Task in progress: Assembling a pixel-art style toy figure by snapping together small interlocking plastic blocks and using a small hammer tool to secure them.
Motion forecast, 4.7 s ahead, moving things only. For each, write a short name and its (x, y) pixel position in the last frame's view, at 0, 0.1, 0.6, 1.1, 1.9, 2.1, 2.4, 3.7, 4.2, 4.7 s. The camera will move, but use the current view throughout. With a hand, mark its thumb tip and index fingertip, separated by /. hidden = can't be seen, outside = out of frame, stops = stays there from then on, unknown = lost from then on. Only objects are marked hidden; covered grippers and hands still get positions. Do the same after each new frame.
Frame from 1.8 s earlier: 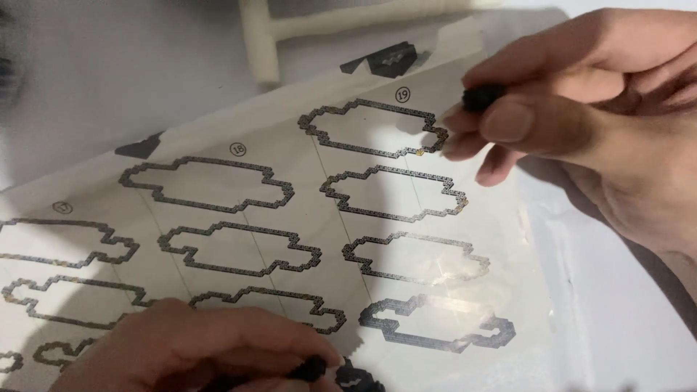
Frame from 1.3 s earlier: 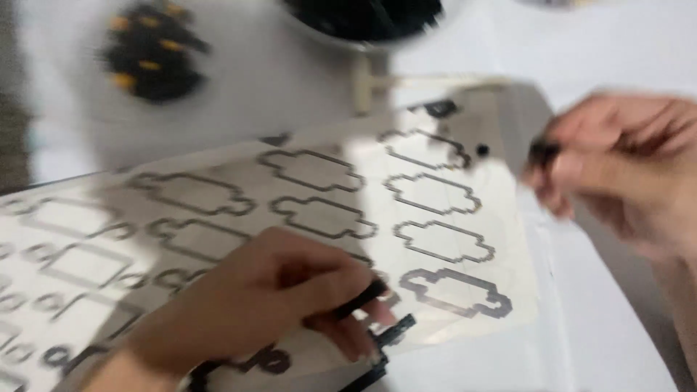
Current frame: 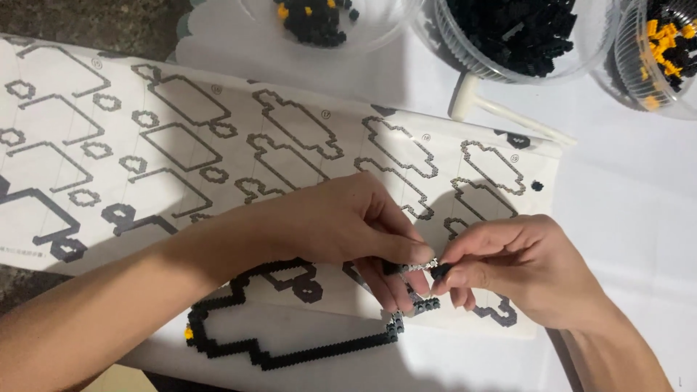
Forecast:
right hand: (450, 276)/(442, 268) (449, 276)/(443, 268) (445, 274)/(441, 270) (444, 276)/(436, 273) stops

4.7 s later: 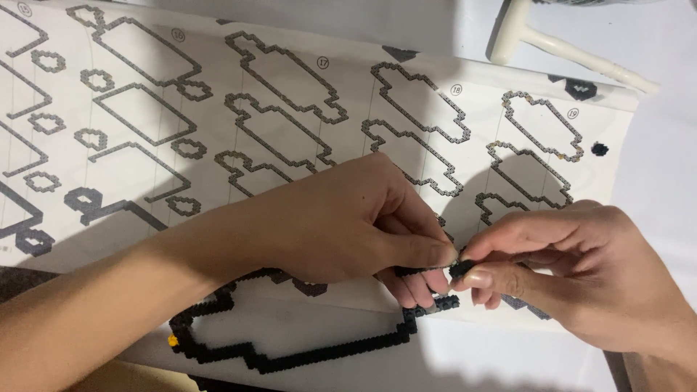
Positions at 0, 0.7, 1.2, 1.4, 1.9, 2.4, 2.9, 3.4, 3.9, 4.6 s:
black interlocking block outline frame: (305, 313) (304, 316) (318, 320) (325, 325) (327, 314) (359, 265) (341, 249) (349, 226) (360, 227) (359, 232)
small white plastic hammer: (563, 50) (563, 50) (563, 50) (563, 50) (563, 50) (563, 50) (630, 50) (552, 172) (545, 164) (538, 170)
left hand: (453, 256)/(452, 286) (447, 256)/(444, 287) (454, 290)/(451, 285) (469, 296)/(454, 265) (454, 284)/(442, 265) (466, 215)/(468, 193) (424, 214)/(393, 154) (437, 179)/(404, 163) (439, 183)/(409, 168) (446, 188)/(416, 174)
right hand: (475, 279)/(462, 266) (457, 276)/(452, 272) (470, 289)/(460, 272) (473, 275)/(462, 270) (486, 270)/(488, 296) outside outside outside (685, 131)/(679, 188) outside/(657, 179)

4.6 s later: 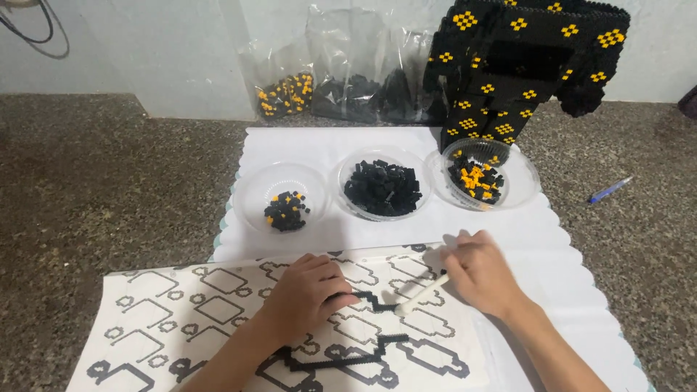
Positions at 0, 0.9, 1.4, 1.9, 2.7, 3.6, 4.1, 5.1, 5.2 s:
black interlocking block outline frame: (329, 330) (331, 330) (333, 331) (333, 330) (333, 332) (334, 329) (342, 325) (364, 304) (365, 304)
small white plastic hammer: (428, 291) (430, 285) (418, 282) (439, 291) (421, 286) (439, 272) (414, 251) (413, 255) (412, 257)
left hand: (359, 298)/(346, 296) (360, 300)/(347, 298) (363, 300)/(351, 299) (362, 299)/(350, 299) (362, 299)/(351, 300) (364, 302)/(355, 298) (366, 296)/(360, 295) (377, 302)/(389, 296) (386, 306)/(391, 297)
right hand: (451, 250)/(458, 275) (444, 247)/(460, 275) (430, 249)/(442, 278) (454, 254)/(471, 276) (442, 250)/(438, 271) (471, 232)/(480, 264) (433, 239)/(444, 239) (427, 261)/(450, 269) (427, 262)/(449, 269)

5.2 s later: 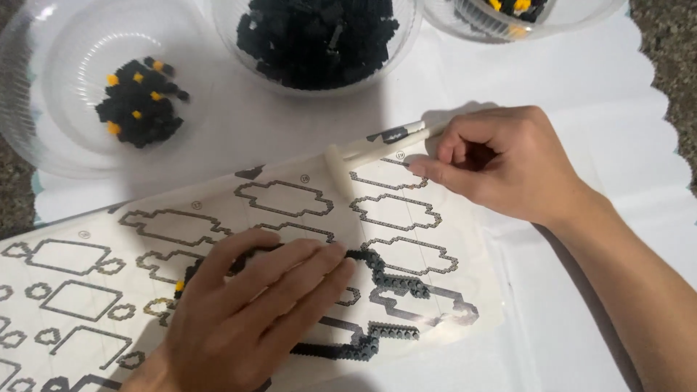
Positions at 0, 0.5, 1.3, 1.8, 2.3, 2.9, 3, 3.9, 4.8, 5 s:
black interlocking block outline frame: (296, 301) (304, 294) stops
left hand: (338, 294)/(347, 271) (381, 342)/(371, 238) (382, 384)/(400, 269) (395, 387)/(389, 276) (393, 382)/(390, 284) outside/(408, 284) (398, 355)/(406, 284) (405, 348)/(415, 291) (425, 387)/(419, 294) (424, 387)/(418, 293)

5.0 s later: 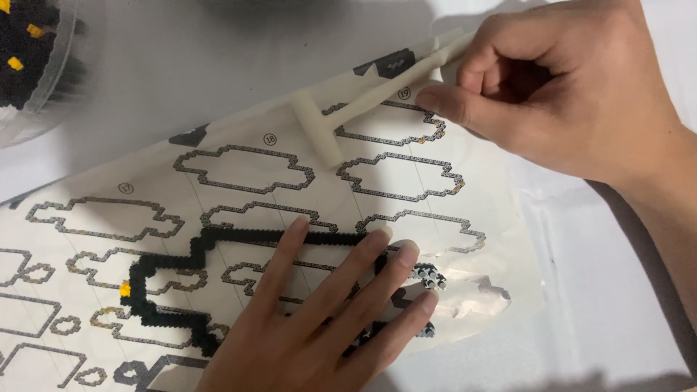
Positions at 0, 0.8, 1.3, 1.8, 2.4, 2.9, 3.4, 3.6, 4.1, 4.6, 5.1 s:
black interlocking block outline frame: (280, 296) (278, 310) (275, 310) (266, 317) (257, 322) (265, 325) (307, 346) (299, 345) (293, 353) (297, 352) (287, 362)
small white plastic hammer: (370, 100) (370, 99) (370, 100) (369, 98) (377, 86) stops
small black block: hidden hidden hidden hidden hidden (434, 82) (434, 75) (430, 87) (426, 90) (433, 79) (376, 244)
left hand: outside/(432, 290) (426, 378)/(427, 282) outside/(423, 280) (388, 360)/(379, 278) (348, 310)/(331, 256) (300, 279)/(277, 258) (314, 321)/(304, 265) (308, 358)/(308, 256) (302, 361)/(323, 311) (306, 338)/(327, 304) (301, 296)/(334, 252)
right hand: (417, 89)/(477, 111) (417, 89)/(476, 112) (415, 88)/(479, 114) (416, 96)/(475, 114) (409, 110)/(464, 120) (418, 88)/(433, 82) (419, 76)/(425, 78) (420, 76)/(423, 81) (421, 80)/(422, 80) (431, 76)/(440, 61) (394, 253)/(378, 223)

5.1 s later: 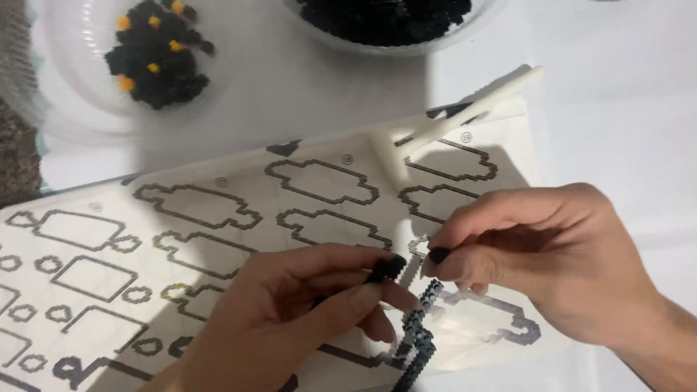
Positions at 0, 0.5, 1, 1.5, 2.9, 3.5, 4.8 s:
black interlocking block outline frame: (348, 348) (358, 351) (402, 357) (459, 328) (403, 337) (389, 321) (392, 312)
small black block: (439, 256) (569, 107) (507, 124) (511, 123) (492, 213) (462, 217) (455, 217)
left hand: (370, 291)/(394, 260) (403, 302)/(421, 297) (452, 372)/outside (502, 362)/(443, 359) (443, 228)/(475, 219) (419, 230)/(449, 214) (429, 235)/(456, 211)
right hand: (454, 266)/(442, 238) (528, 165)/(528, 158) (496, 139)/(514, 119) (497, 139)/(507, 116) (504, 227)/(501, 204) (471, 231)/(461, 205) (463, 224)/(450, 210)

